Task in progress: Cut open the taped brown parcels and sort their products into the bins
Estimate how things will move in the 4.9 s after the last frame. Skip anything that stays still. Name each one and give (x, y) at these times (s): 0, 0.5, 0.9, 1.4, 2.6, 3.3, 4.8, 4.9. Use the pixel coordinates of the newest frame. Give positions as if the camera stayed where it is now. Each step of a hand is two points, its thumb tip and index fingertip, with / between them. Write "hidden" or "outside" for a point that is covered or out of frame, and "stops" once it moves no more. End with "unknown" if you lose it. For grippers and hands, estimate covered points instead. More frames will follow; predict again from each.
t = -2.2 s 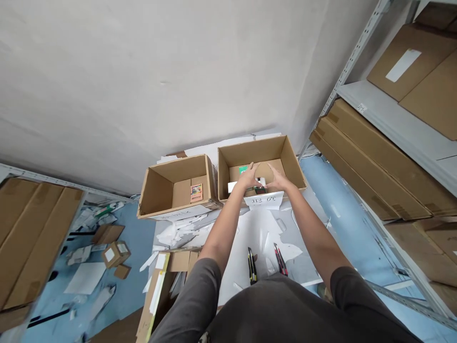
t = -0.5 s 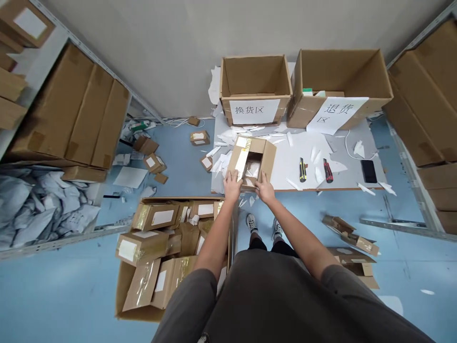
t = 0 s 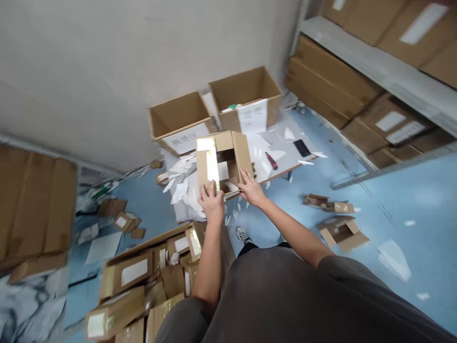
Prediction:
opened brown cardboard box: (224, 162) (381, 171) (289, 210) stops
taped brown parcel with white label: (163, 319) (163, 319) (163, 319) (163, 319) (171, 334) (181, 323) (191, 324) (190, 324)
left hand: (222, 198)/(224, 194) (359, 197)/(363, 197) (380, 208)/(391, 198) (290, 195)/(285, 178) (185, 336)/outside outside (203, 332)/outside (203, 334)/outside
right hand: (242, 193)/(237, 191) (376, 210)/(374, 205) (402, 220)/(411, 208) (322, 180)/(321, 164) (177, 322)/(159, 322) (192, 317)/(180, 316) (206, 314)/(188, 320) (205, 313)/(188, 319)

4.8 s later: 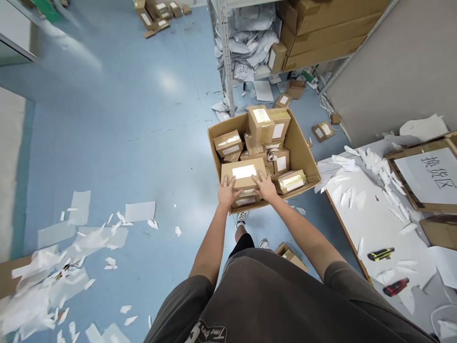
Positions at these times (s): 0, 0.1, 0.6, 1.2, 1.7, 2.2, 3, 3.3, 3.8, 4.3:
taped brown parcel with white label: (243, 176) (243, 175) (279, 160) (453, 238) (410, 229) (414, 217) (405, 214) (432, 220) outside outside
left hand: (242, 189)/(234, 176) (242, 189)/(234, 176) (265, 180)/(262, 163) (383, 222)/(400, 212) (363, 213)/(377, 209) (366, 203)/(380, 195) (357, 214)/(371, 206) (379, 210)/(386, 205) (396, 213)/(412, 195) (411, 211)/(424, 192)
right hand: (254, 191)/(252, 175) (254, 191)/(252, 176) (278, 188)/(283, 170) (384, 238)/(408, 236) (366, 237)/(388, 231) (365, 234)/(376, 227) (367, 229)/(377, 227) (393, 230)/(398, 228) (407, 224)/(422, 220) (419, 227)/(436, 225)

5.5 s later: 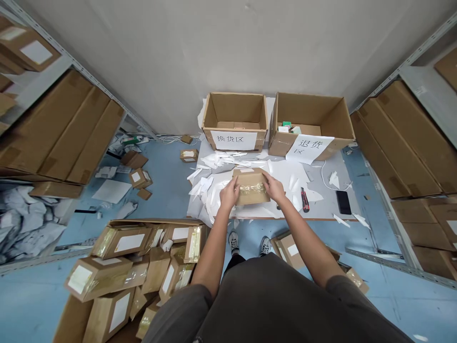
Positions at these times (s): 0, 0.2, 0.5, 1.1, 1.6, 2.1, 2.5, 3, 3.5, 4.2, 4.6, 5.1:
taped brown parcel with white label: (251, 187) (252, 183) (251, 186) (253, 186) (252, 172) (254, 180) (254, 181) (255, 183) (253, 183) (249, 176) (250, 179) (252, 186)
yellow and black utility knife: (278, 207) (278, 207) (278, 207) (278, 207) (278, 207) (278, 207) (278, 207) (278, 207) (278, 207) (278, 207) (278, 207) (281, 194)
left hand: (239, 187)/(237, 176) (246, 184)/(241, 173) (246, 193)/(235, 177) (246, 186)/(233, 171) (249, 194)/(244, 183) (243, 184)/(239, 174) (254, 189)/(247, 174) (246, 193)/(231, 181) (244, 194)/(238, 191) (248, 197)/(243, 183) (246, 203)/(243, 187) (257, 210)/(248, 197)
right hand: (264, 183)/(261, 173) (265, 176)/(263, 170) (263, 186)/(266, 175) (265, 179)/(267, 169) (260, 190)/(261, 180) (267, 180)/(266, 171) (265, 177)/(266, 168) (264, 184)/(267, 174) (252, 178)/(251, 165) (257, 194)/(260, 178) (263, 201)/(260, 186) (279, 198)/(283, 194)

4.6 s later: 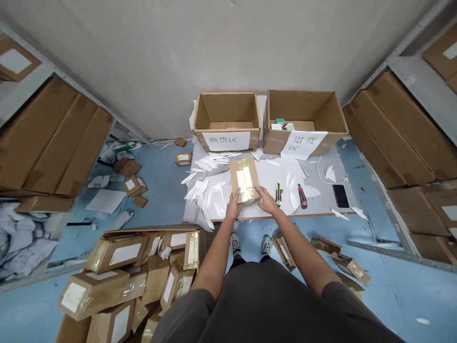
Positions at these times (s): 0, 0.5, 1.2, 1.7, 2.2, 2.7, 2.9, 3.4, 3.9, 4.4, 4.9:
taped brown parcel with white label: (245, 179) (247, 186) (248, 189) (248, 187) (253, 186) (251, 183) (249, 187) (246, 192) (247, 191) stops
yellow and black utility knife: (278, 194) (279, 189) (226, 175) (234, 194) (268, 221) (307, 212) (309, 210) (310, 204) (310, 207) (309, 213) (300, 202)
left hand: (243, 204)/(239, 188) (254, 211)/(245, 198) (246, 192)/(234, 174) (247, 191)/(235, 174) (248, 190)/(236, 174) (255, 206)/(265, 193) (256, 208)/(262, 193) (258, 211)/(258, 193) (257, 212)/(260, 193) (258, 210)/(261, 191) (258, 195)/(261, 178)
right hand: (260, 200)/(256, 186) (276, 196)/(280, 192) (243, 178)/(242, 170) (256, 196)/(253, 189) (284, 226)/(274, 215) (290, 214)/(290, 204) (282, 206)/(280, 202) (278, 199)/(274, 196) (277, 200)/(275, 203) (277, 205)/(274, 208) (280, 202)/(279, 201)

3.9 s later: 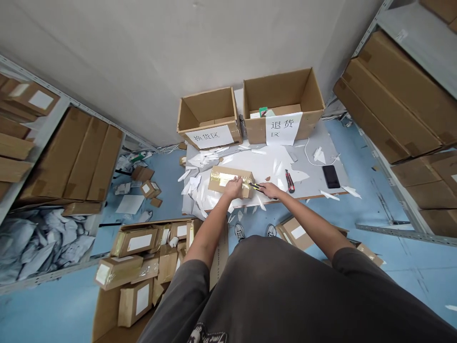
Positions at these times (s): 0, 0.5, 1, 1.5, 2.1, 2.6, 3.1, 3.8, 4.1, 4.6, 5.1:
taped brown parcel with white label: (231, 182) (231, 181) (231, 180) (230, 181) (231, 181) (230, 182) (224, 178) (218, 178) (214, 180) (214, 184) (213, 184)
yellow and black utility knife: (257, 187) (258, 193) (262, 188) (257, 183) (260, 179) (253, 189) (244, 163) (237, 182) (236, 170) (239, 185) (235, 184)
left hand: (241, 201)/(243, 183) (242, 199)/(244, 181) (243, 185)/(245, 169) (244, 182)/(244, 172) (242, 182)/(244, 174) (235, 183)/(237, 171) (215, 191)/(211, 181) (215, 193)/(223, 188) (225, 197)/(226, 182) stops
right hand: (258, 187)/(258, 191) (257, 192)/(257, 196) (261, 189)/(261, 188) (255, 186)/(260, 183) (256, 181)/(261, 179) (250, 190)/(256, 190) (238, 166)/(247, 165) (232, 188)/(240, 183) (233, 175)/(241, 172) (239, 187)/(241, 188) (238, 187)/(241, 188)

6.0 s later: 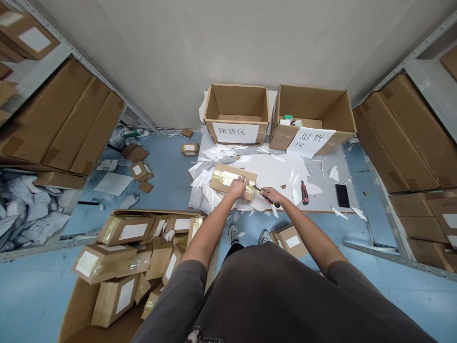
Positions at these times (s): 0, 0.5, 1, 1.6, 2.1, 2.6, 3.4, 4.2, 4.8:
yellow and black utility knife: (262, 191) (261, 190) (265, 193) (263, 190) (266, 186) (266, 188) (266, 184) (286, 189) (285, 194)
left hand: (243, 201)/(248, 184) (243, 202)/(247, 185) (242, 200)/(247, 186) (248, 192)/(249, 180) (245, 186)/(250, 172) (246, 183)/(250, 173) (248, 183)/(249, 177) (252, 184)/(249, 175) (225, 183)/(219, 176)
right hand: (257, 192)/(263, 195) (259, 193)/(262, 195) (261, 191)/(261, 196) (261, 190)/(261, 195) (267, 186)/(266, 192) (263, 189)/(263, 190) (263, 186)/(263, 184) (290, 190)/(288, 190) (238, 191)/(248, 182)

